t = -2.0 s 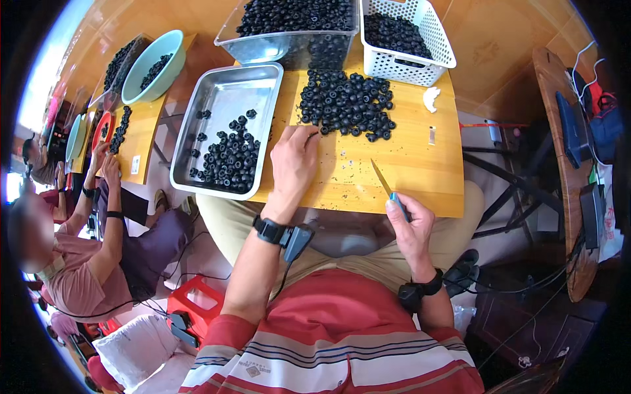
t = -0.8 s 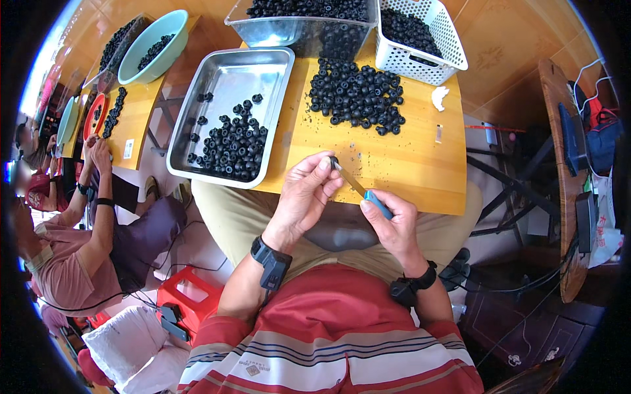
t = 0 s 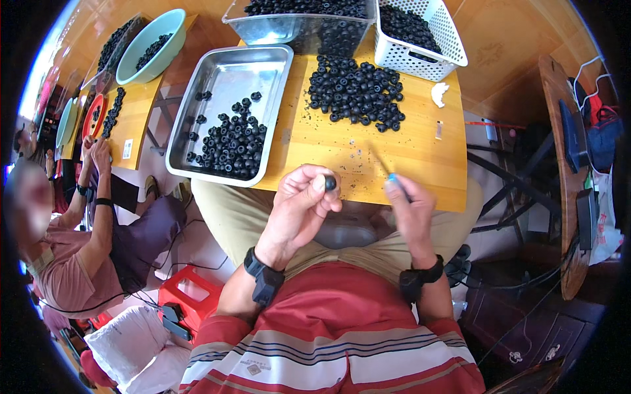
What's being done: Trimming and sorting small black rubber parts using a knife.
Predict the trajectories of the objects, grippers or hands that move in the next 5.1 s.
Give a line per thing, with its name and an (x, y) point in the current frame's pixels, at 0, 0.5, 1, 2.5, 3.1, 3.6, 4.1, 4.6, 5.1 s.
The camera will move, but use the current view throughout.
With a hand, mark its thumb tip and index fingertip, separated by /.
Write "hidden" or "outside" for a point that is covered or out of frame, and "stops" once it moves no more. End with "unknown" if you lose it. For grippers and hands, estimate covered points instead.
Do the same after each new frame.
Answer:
knife with blue handle: (389, 175) (389, 174) (384, 179) (388, 185) (379, 180) (377, 180) (368, 187) (364, 191) (394, 168)
small black rubber part: hidden hidden hidden hidden (345, 159) (340, 155) (341, 158) (334, 165) (298, 178)
left hand: (319, 177)/(328, 169) (250, 156)/(243, 144) (267, 190)/(262, 178) (337, 152)/(337, 145) (341, 154)/(344, 154) (332, 156)/(337, 147) (328, 160)/(334, 153) (321, 168)/(329, 158) (284, 178)/(293, 166)
right hand: (389, 185)/(388, 181) (387, 185)/(388, 181) (382, 189)/(383, 184) (389, 195)/(387, 191) (379, 189)/(377, 186) (376, 188)/(374, 183) (367, 197)/(370, 188) (364, 202)/(369, 188) (392, 178)/(393, 170)

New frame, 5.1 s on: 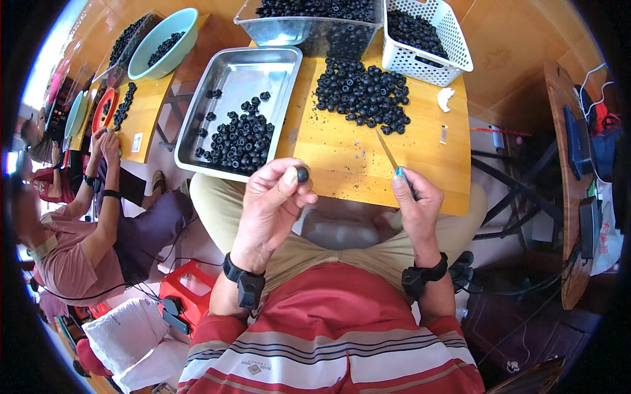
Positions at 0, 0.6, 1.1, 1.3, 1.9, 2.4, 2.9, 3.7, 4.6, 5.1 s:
knife with blue handle: (397, 169) (408, 176) (410, 184) (411, 184) (398, 184) (381, 187) (380, 189) (397, 175) (408, 186) (399, 185)
small black rubber part: hidden hidden hidden hidden (354, 147) (357, 153) (357, 160) (273, 161) hidden hidden
small black rubber part: hidden hidden hidden hidden (356, 121) (356, 121) (356, 121) (356, 121) (356, 121) (357, 142)
left hand: (288, 174)/(297, 163) (325, 158)/(321, 146) (364, 129)/(358, 122) (360, 128)/(358, 120) (355, 151)/(356, 142) (346, 153)/(352, 150) (346, 159)/(354, 155) (270, 167)/(266, 158) (356, 130)/(352, 121) (356, 147)/(357, 140)
right hand: (395, 179)/(396, 172) (405, 185)/(405, 183) (410, 192)/(410, 189) (409, 192)/(408, 190) (396, 193)/(396, 187) (380, 195)/(382, 189) (378, 200)/(384, 189) (394, 185)/(396, 176) (406, 195)/(407, 189) (397, 194)/(398, 188)

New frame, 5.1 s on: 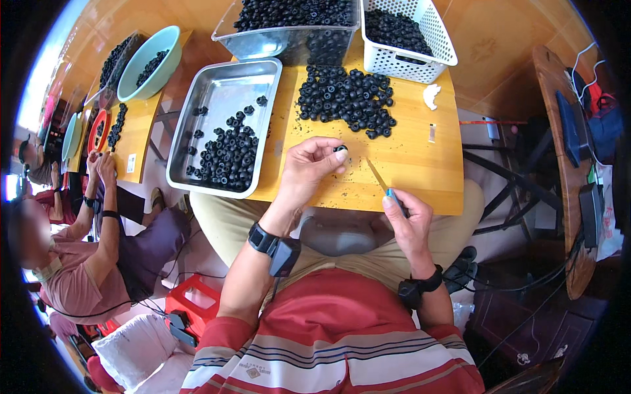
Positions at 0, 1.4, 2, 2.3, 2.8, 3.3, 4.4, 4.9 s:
knife with blue handle: (386, 190) (396, 181) (393, 181) (399, 186) (405, 190) (397, 192) (374, 198) (367, 201)
small black rubber part: (340, 150) (324, 182) hidden hidden hidden hidden hidden hidden
small black rubber part: hidden hidden hidden hidden (355, 131) (351, 153) (338, 168) (338, 176)
left hand: (340, 156)/(341, 148) (314, 184)/(325, 174) (251, 167)/(245, 155) (333, 158)/(331, 145) (353, 140)/(352, 126) (350, 159)/(346, 150) (329, 168)/(338, 160) (328, 174)/(339, 171)
right hand: (385, 199)/(386, 192) (396, 191)/(399, 182) (390, 193)/(392, 185) (398, 196)/(400, 189) (403, 199)/(404, 194) (395, 201)/(396, 193) (372, 207)/(374, 200) (367, 212)/(372, 201)

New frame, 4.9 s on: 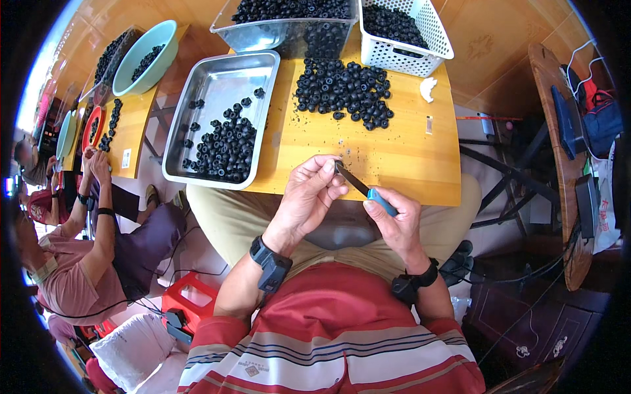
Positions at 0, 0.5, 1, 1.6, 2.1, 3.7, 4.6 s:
knife with blue handle: (367, 191) (375, 181) (383, 181) (404, 184) (406, 188) (374, 193) (390, 176)
small black rubber part: hidden hidden hidden hidden (373, 131) (346, 169) (295, 168)
left hand: (328, 164)/(338, 161) (324, 170)/(335, 165) (226, 154)/(220, 148) (366, 144)/(366, 131) (369, 137)/(370, 129) (336, 169)/(344, 161) (287, 172)/(287, 159)
right hand: (367, 202)/(371, 192) (375, 191)/(377, 182) (382, 191)/(381, 183) (403, 193)/(401, 189) (405, 196)/(404, 193) (372, 205)/(379, 191) (388, 186)/(389, 177)

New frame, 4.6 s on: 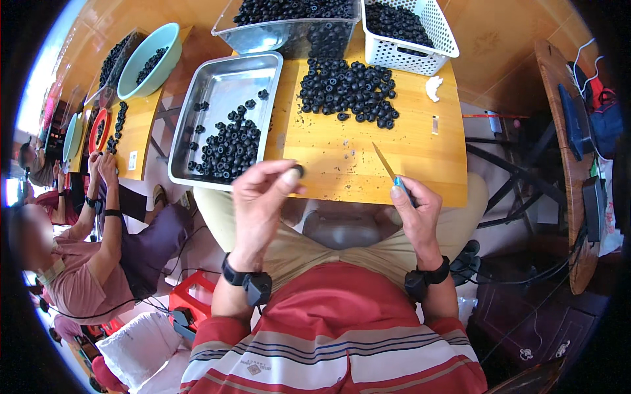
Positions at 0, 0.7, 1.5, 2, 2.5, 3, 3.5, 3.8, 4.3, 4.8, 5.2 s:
knife with blue handle: (394, 178) (408, 187) (407, 189) (397, 185) (375, 190) (372, 193) (372, 193) (402, 170) (399, 175) (408, 182) (410, 189)
small black rubber part: (343, 116) (343, 116) (342, 136) (342, 148) (346, 159) (345, 164) (340, 167) (325, 173) hidden hidden hidden
left hand: (290, 175)/(290, 162) (341, 142)/(340, 128) (339, 140)/(342, 135) (344, 154)/(343, 148) (335, 156)/(341, 154) (332, 162)/(341, 157) (330, 165)/(338, 168) (312, 167)/(324, 168) (235, 157)/(231, 150) (351, 137)/(347, 126) (362, 125)/(358, 118)
right hand: (392, 189)/(394, 179) (407, 196)/(406, 190) (406, 198)/(406, 191) (397, 195)/(395, 188) (374, 200)/(376, 192) (371, 205)/(377, 192) (377, 201)/(383, 189) (400, 180)/(403, 172) (397, 185)/(398, 179) (406, 192)/(407, 187) (408, 198)/(408, 191)

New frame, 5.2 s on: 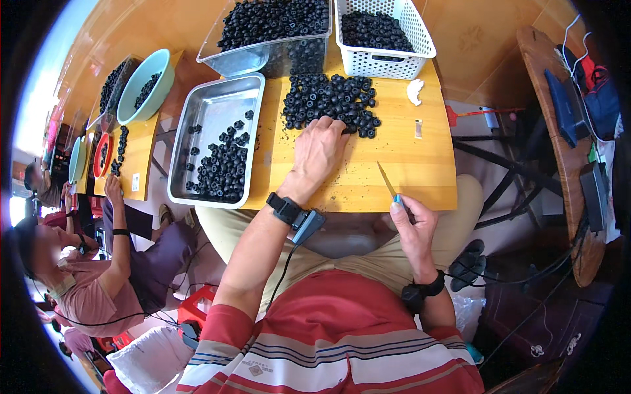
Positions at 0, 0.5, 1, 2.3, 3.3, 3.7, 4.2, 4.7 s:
knife with blue handle: (395, 195) (384, 196) (369, 196) (355, 203) (380, 186) (391, 190) (398, 193) (381, 191)
small black rubber part: (346, 130) (333, 154) (318, 167) (326, 181) hidden hidden hidden hidden
small black rubber part: hidden (352, 136) (352, 136) (352, 136) (352, 136) (352, 136) (351, 143) (333, 160)
left hand: (345, 137)/(341, 130) (334, 160)/(333, 147) (311, 166)/(316, 160) (315, 181)/(323, 178) (237, 173)/(225, 164) (348, 156)/(342, 143) (352, 147)/(352, 139) (332, 167)/(335, 155)
right hand: (393, 204)/(394, 198) (382, 205)/(383, 198) (367, 206)/(370, 197) (354, 215)/(361, 199) (377, 195)/(380, 190) (389, 199)/(390, 196) (396, 201)/(396, 199) (380, 199)/(381, 194)

